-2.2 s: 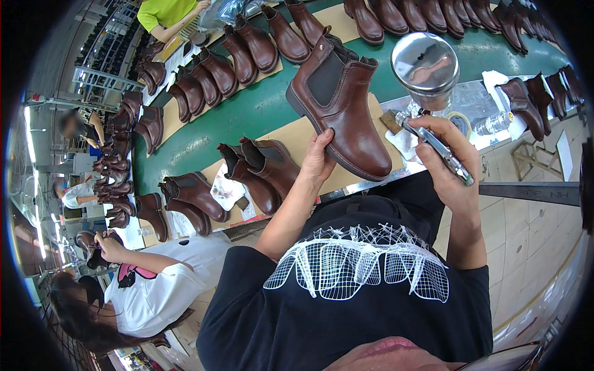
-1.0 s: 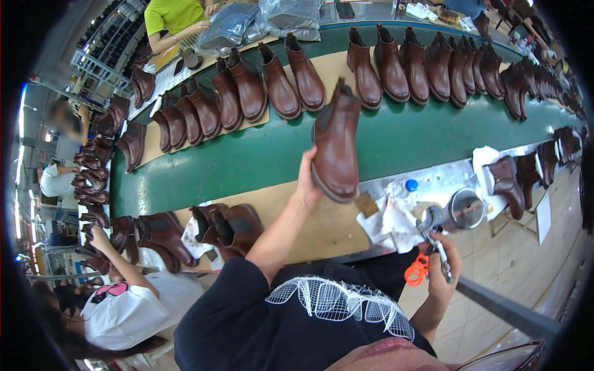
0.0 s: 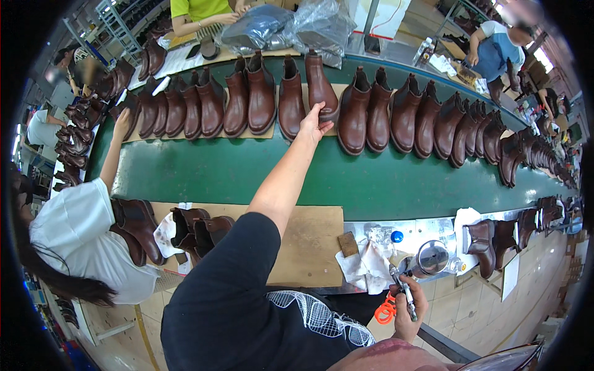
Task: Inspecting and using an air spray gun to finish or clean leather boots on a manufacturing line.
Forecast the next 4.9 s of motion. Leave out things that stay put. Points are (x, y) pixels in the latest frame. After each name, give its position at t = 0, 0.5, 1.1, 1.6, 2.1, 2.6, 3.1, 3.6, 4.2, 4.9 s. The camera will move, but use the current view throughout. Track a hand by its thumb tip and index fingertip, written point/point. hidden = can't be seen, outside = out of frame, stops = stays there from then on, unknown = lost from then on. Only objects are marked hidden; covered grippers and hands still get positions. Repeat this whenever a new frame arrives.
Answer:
metal air spray gun: (414, 271) (411, 293) (426, 323) (407, 319) (407, 319) (389, 319) (367, 319) (374, 313) (405, 308) (390, 313)
brown leather ankle boot: (320, 87) (309, 180) (314, 229) (304, 238) (307, 239) (305, 233) (303, 224) (304, 229) (304, 237) (298, 258)
left hand: (326, 103)/(327, 110) (289, 154)/(346, 154) (291, 230)/(312, 215) (286, 241)/(302, 219) (288, 243)/(302, 221) (294, 248)/(297, 212) (297, 245)/(286, 205) (298, 248)/(288, 205) (283, 243)/(298, 220) (273, 235)/(311, 240)
right hand: (400, 296)/(403, 280) (394, 315)/(400, 300) (397, 347)/(408, 323) (368, 351)/(385, 323) (368, 348)/(383, 324) (352, 349)/(367, 327) (334, 350)/(348, 332) (345, 340)/(358, 325) (372, 330)/(385, 313) (359, 336)/(373, 320)

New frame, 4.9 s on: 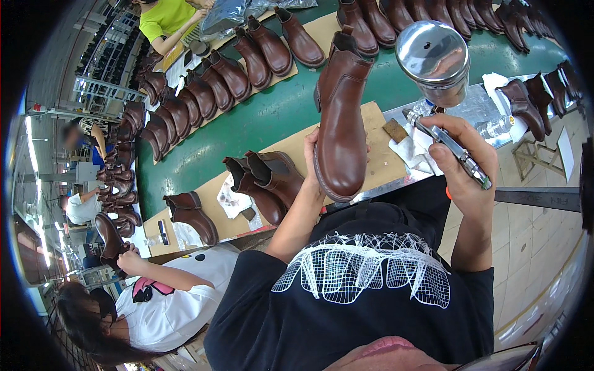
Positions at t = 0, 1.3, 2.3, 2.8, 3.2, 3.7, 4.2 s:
metal air spray gun: (438, 104) (457, 115) (454, 126) (474, 116) (447, 131) (444, 130) (454, 130)
brown leather ankle boot: (342, 119) (351, 124) (368, 121) (374, 122) (361, 118) (362, 108) (336, 56)
left hand: (317, 127)/(354, 123) (323, 134)/(361, 130) (328, 131)/(360, 128) (329, 134)/(361, 132) (321, 133)/(354, 127) (321, 129)/(354, 124) (321, 77)/(345, 72)
right hand: (427, 147)/(429, 123) (443, 168)/(444, 140) (452, 161)/(452, 148) (465, 152)/(465, 134) (446, 174)/(448, 151) (443, 168)/(445, 148) (452, 161)/(448, 146)

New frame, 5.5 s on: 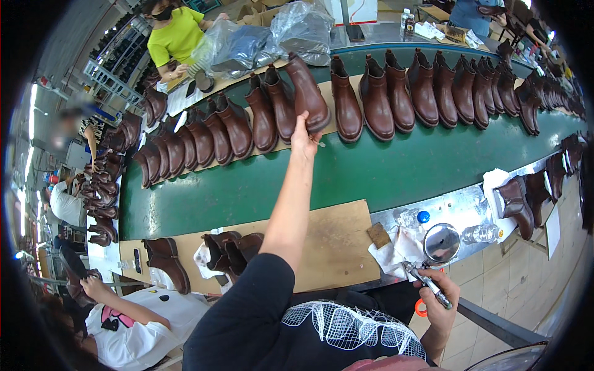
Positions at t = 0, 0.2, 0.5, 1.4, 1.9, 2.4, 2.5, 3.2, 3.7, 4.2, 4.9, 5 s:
metal air spray gun: (432, 262) (432, 280) (430, 302) (430, 306) (390, 321) (361, 315) (364, 316) (418, 307) (417, 309) (388, 320) (388, 325) (386, 327)
brown leather ankle boot: (308, 94) (301, 93) (317, 144) (332, 225) (323, 230) (306, 236) (305, 238) (308, 246) (310, 263) (308, 270) (303, 286) (302, 289)
left hand: (307, 110)/(313, 116) (282, 129)/(303, 117) (288, 164)/(320, 145) (346, 275)/(331, 240) (344, 277)/(328, 241) (338, 279)/(323, 240) (336, 281)/(322, 240) (328, 284)/(318, 243) (287, 262)/(312, 242) (281, 264)/(309, 241) (280, 251)/(318, 252) (280, 252)/(317, 254)
right hand: (423, 289)/(423, 273) (421, 309)/(422, 291) (419, 326)/(422, 309) (403, 332)/(413, 312) (363, 351)/(377, 332) (346, 352)/(357, 331) (347, 350)/(358, 331) (394, 331)/(403, 317) (394, 332)/(403, 317) (368, 343)/(376, 331) (367, 348)/(377, 337) (364, 350)/(376, 339)

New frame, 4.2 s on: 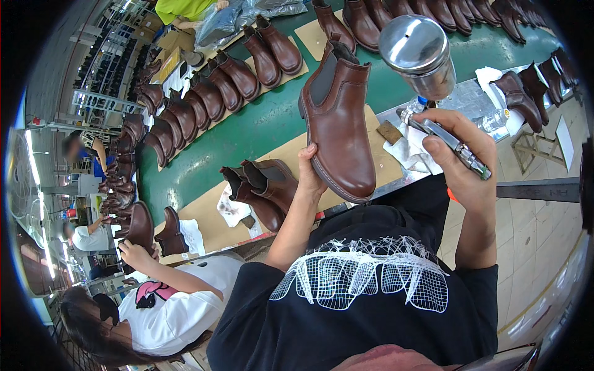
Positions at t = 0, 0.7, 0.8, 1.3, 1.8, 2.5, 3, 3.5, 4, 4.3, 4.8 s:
metal air spray gun: (425, 96) (429, 104) (429, 108) (418, 128) (428, 130) (418, 120) (416, 120) (421, 134) (464, 134) (438, 113) (405, 122)
brown leather ankle boot: (338, 122) (338, 132) (338, 132) (341, 119) (315, 60) (313, 35) (319, 37) stops
brown leather ankle boot: (280, 46) (280, 46) (280, 46) (280, 46) (280, 46) (280, 46) (281, 38) (269, 10) (335, 121) (327, 138) (321, 140)
left hand: (311, 143)/(333, 127) (308, 132)/(343, 126) (308, 133)/(343, 127) (321, 130)/(352, 127) (298, 79)/(321, 68) (327, 60)/(330, 67) (289, 51)/(295, 60) (263, 44)/(286, 31) (329, 113)/(363, 107) (320, 142)/(359, 143) (315, 142)/(354, 146)
right hand: (423, 141)/(423, 120) (426, 152)/(428, 130) (424, 157)/(428, 134) (421, 172)/(423, 150) (431, 159)/(425, 146) (423, 145)/(416, 136) (418, 148)/(413, 137) (422, 166)/(417, 153) (455, 176)/(450, 153) (429, 167)/(427, 140) (400, 181)/(404, 154)

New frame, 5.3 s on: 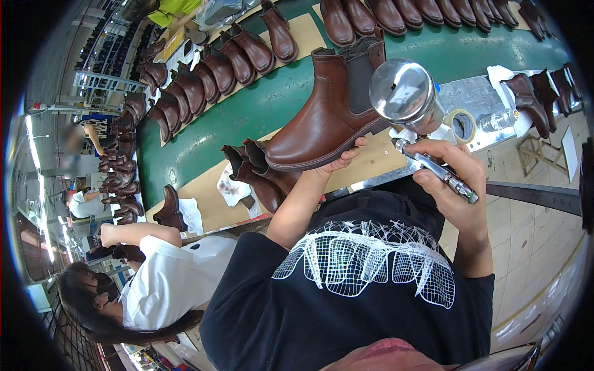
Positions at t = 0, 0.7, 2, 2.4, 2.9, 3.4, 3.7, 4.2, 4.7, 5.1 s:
metal air spray gun: (413, 128) (446, 106) (433, 114) (426, 127) (422, 127) (437, 129) (443, 124) (439, 130) (456, 104) (409, 142)
brown leather ankle boot: (332, 111) (343, 116) (333, 117) (332, 113) (328, 112) (344, 116) (348, 110) (337, 99) (337, 105) (331, 107)
left hand: (325, 115)/(367, 120) (326, 117)/(366, 127) (324, 122)/(361, 126) (321, 121)/(362, 124) (318, 121)/(360, 123) (328, 133)/(332, 108) (338, 139)/(316, 102) (342, 140)/(291, 107) (344, 149)/(289, 117) (341, 149)/(291, 115)
right hand: (414, 177)/(416, 153) (439, 149)/(441, 133) (427, 157)/(429, 140) (424, 165)/(426, 148) (421, 166)/(423, 150) (432, 162)/(431, 145) (435, 162)/(434, 143) (430, 165)/(430, 147) (438, 150)/(440, 130) (406, 186)/(410, 162)

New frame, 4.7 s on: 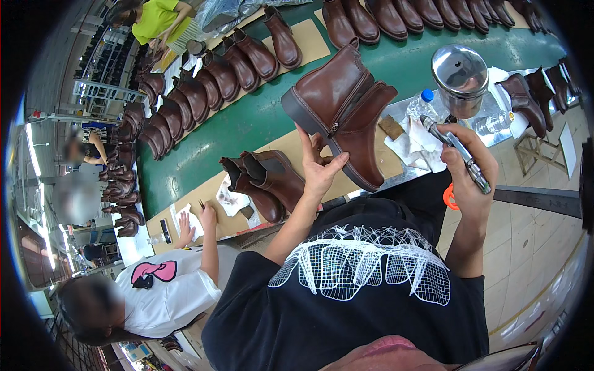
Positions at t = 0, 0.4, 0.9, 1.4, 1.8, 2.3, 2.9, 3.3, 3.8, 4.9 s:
metal air spray gun: (457, 107) (414, 145) (434, 120) (394, 149) (411, 137) (442, 125) (421, 129) (409, 133) (403, 147) (406, 129)
brown leather ankle boot: (342, 111) (336, 111) (332, 107) (327, 108) (331, 114) (337, 124) (332, 141) (327, 144) (324, 133) (259, 55)
left hand: (347, 155)/(293, 123) (344, 155)/(294, 122) (344, 157)/(285, 131) (338, 152)/(285, 126) (331, 154)/(287, 125) (323, 158)/(306, 126) (310, 151)/(331, 140) (321, 151)/(340, 137) (308, 136)/(331, 125) (310, 82)/(317, 81)
right hand: (441, 151)/(442, 132) (413, 187)/(415, 164) (425, 166)/(429, 144) (398, 194)/(397, 173) (407, 180)/(409, 163) (430, 164)/(432, 146) (415, 173)/(418, 155) (403, 183)/(407, 162) (403, 185)/(397, 168) (409, 160)/(400, 148)

